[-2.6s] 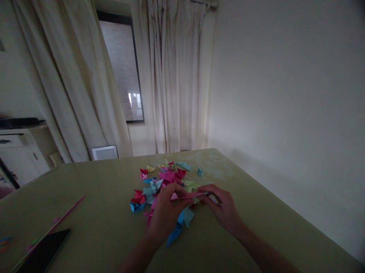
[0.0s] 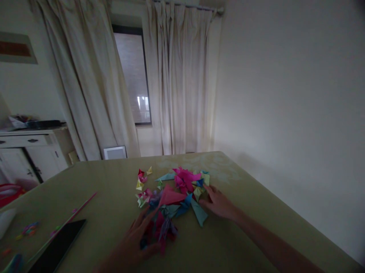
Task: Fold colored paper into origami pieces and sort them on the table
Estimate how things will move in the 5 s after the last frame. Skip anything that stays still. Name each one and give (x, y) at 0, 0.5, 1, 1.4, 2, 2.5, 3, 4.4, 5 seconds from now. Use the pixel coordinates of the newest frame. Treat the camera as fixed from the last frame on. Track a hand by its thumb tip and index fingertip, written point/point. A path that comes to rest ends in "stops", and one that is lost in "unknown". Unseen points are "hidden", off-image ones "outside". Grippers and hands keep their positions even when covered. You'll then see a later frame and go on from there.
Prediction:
purple paper crane: (203, 199) (203, 199) (203, 199) (203, 199) (203, 199) (203, 199) (197, 196) (227, 191) (230, 195)
red paper boat: hidden hidden hidden hidden hidden hidden (194, 212) (194, 212) (196, 204)
pile of colorful origami: (173, 199) (177, 200) (170, 199) (167, 205) (169, 198) (165, 199) (151, 192) (141, 201) (141, 201)
left hand: (157, 242)/(157, 208) (159, 192)/(158, 182) (155, 172)/(156, 173) (158, 194)/(158, 194) (148, 259)/(152, 215) (193, 227)/(194, 200) (163, 201)/(163, 187) (192, 212)/(196, 216) (191, 202)/(195, 207)
right hand: (199, 199)/(200, 184) (190, 178)/(191, 169) (170, 185)/(168, 177) (183, 251)/(170, 216) (177, 178)/(179, 176) (189, 180)/(188, 174) (196, 202)/(196, 196) (229, 191)/(229, 193) (230, 193)/(233, 194)

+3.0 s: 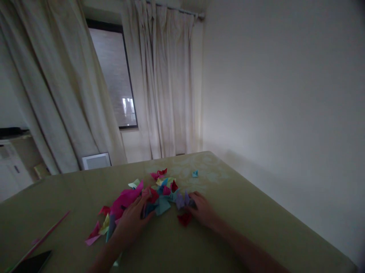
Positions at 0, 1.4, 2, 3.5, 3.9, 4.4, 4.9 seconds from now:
purple paper crane: (187, 201) (217, 193) (220, 195) (243, 221) stops
purple paper crane: (179, 199) hidden hidden (200, 214) (218, 225) (245, 224) (241, 228)
red paper boat: (184, 219) (184, 219) (186, 212) (203, 196) stops
pile of colorful origami: (137, 203) (124, 215) stops
left hand: (150, 212)/(151, 195) (182, 219)/(187, 223) (181, 208)/(186, 214) (196, 216)/(203, 211) (212, 215)/(215, 211) (173, 199)/(182, 194) (180, 191)/(180, 184)
right hand: (187, 208)/(186, 201) (219, 191)/(218, 194) (220, 193)/(222, 193) (199, 221)/(197, 207) (218, 229)/(218, 217) (246, 230)/(245, 235) (214, 206)/(213, 205)

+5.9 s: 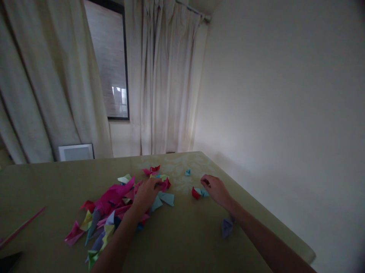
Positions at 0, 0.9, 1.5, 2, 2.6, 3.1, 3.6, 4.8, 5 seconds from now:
light teal paper crane: (202, 193) (202, 193) (202, 193) (202, 193) (200, 190) (244, 183) (243, 206) (237, 202) (237, 202)
magenta paper crane: hidden (217, 201) (251, 219) (253, 221) (256, 223) stops
blue paper crane: hidden (159, 184) (159, 184) (159, 184) (159, 186) (200, 193) (237, 233) stops
left hand: (160, 186)/(164, 185) (154, 185)/(158, 178) (152, 185)/(158, 185) (155, 185)/(157, 187) (150, 190)/(154, 191) (188, 192)/(193, 193) (212, 226)/(218, 220) (153, 183)/(154, 181) (155, 187)/(155, 183)
right hand: (201, 183)/(200, 186) (217, 205)/(213, 202) (254, 218)/(249, 214) (242, 227)/(237, 217) (201, 185)/(202, 183) (246, 186)/(241, 183) (248, 202)/(244, 205) (151, 185)/(156, 169) (153, 188)/(156, 177)

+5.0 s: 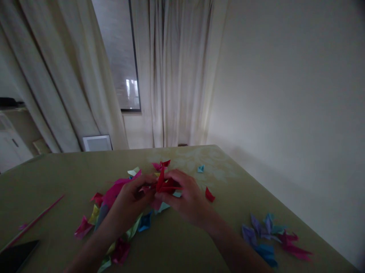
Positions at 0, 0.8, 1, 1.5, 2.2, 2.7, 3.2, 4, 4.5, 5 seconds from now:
pink folded paper triangle: hidden hidden hidden hidden (142, 187) (150, 197) (170, 199) outside stops
blue paper crane: (266, 253) (266, 253) (266, 253) (266, 253) (278, 248) (280, 251) stops
red paper crane: (166, 184) (246, 208) (245, 208) (243, 217) stops
pink paper crane: (156, 202) (239, 267) (264, 262) outside stops
blue paper boat: (144, 222) (144, 222) (144, 222) (144, 222) (144, 222) (144, 222) (144, 222) (148, 217) (187, 196) (201, 195)
left hand: (159, 191)/(161, 184) (225, 250)/(231, 257) (234, 252)/(248, 238) (138, 200)/(141, 193) (149, 186)/(152, 183) (161, 186)/(161, 171) (157, 191)/(161, 192) (145, 212)/(149, 215) (161, 205)/(163, 199) (151, 204)/(157, 197)
right hand: (156, 193)/(160, 179) (247, 218)/(238, 212) (241, 215)/(237, 210) (263, 225)/(264, 228) (280, 250)/(276, 252) (216, 214)/(214, 213) (176, 205)/(178, 211) (173, 210)/(171, 203) (191, 197)/(186, 198) (203, 191)/(200, 192)

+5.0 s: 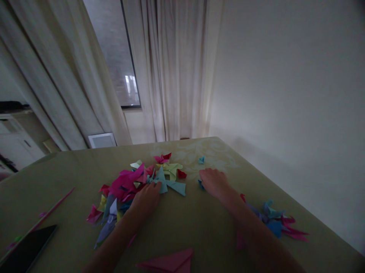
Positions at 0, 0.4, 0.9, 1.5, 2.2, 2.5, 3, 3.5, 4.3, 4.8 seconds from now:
pink folded paper triangle: (171, 262) (171, 262) (171, 262) (171, 262) (171, 262) (171, 262) (171, 262) (171, 262) (173, 260) (177, 267)
teal folded paper triangle: (161, 181) (163, 171) (180, 172) (155, 187) (156, 183) (156, 176) (161, 179) (166, 179) (187, 253) (174, 254)
teal folded paper triangle: (179, 187) (179, 187) (179, 187) (179, 187) (178, 191) (185, 176) (171, 182) (171, 182) (190, 246) (178, 246)
left hand: (155, 193)/(160, 187) (155, 179)/(157, 169) (172, 188)/(172, 177) (154, 169)/(149, 162) (145, 171)/(141, 172) (147, 174)/(147, 171) (154, 178)/(158, 170) (157, 177)/(162, 174) (154, 260)/(161, 260) (154, 264)/(158, 263)
right hand: (203, 180)/(200, 181) (180, 179)/(183, 184) (178, 177)/(183, 181) (180, 186)/(176, 179) (187, 197)/(180, 189) (191, 176)/(187, 177) (181, 180)/(173, 176) (178, 182)/(173, 181) (205, 251)/(198, 255) (190, 250)/(184, 256)

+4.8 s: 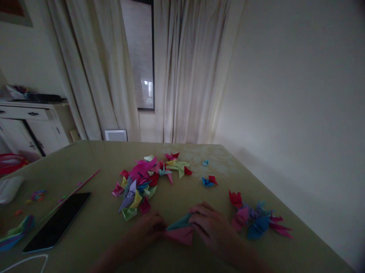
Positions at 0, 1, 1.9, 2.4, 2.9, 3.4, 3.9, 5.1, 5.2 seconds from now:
pink folded paper triangle: (181, 235) (172, 213) (172, 219) (176, 226) stops
teal folded paper triangle: (181, 223) (172, 208) (172, 216) (170, 218) (173, 218) stops
teal folded paper triangle: (182, 221) (173, 205) (174, 214) (172, 217) (176, 216) stops
magenta paper boat: (145, 207) (145, 207) (145, 207) (151, 205) (184, 191) (196, 183) stops
light teal paper crane: (164, 172) (164, 172) (164, 172) (164, 172) (164, 172) (165, 173) (201, 189) (247, 194) (247, 194)
salmon pink origami piece: hidden (170, 176) (170, 176) (170, 176) (170, 176) (170, 176) (170, 176) (175, 202) (175, 202)
left hand: (162, 232)/(165, 233) (163, 207)/(168, 211) (159, 207)/(161, 213) (151, 209)/(150, 211) (169, 185)/(173, 183) (159, 170)/(163, 172) (187, 180)/(191, 179) (159, 200)/(165, 200) (161, 198)/(165, 199)
right hand: (193, 224)/(188, 227) (181, 207)/(178, 211) (182, 219)/(181, 220) (174, 234)/(175, 209) (187, 191)/(183, 193) (200, 185)/(194, 181) (204, 186)/(202, 190) (183, 196)/(180, 198) (182, 198)/(179, 201)

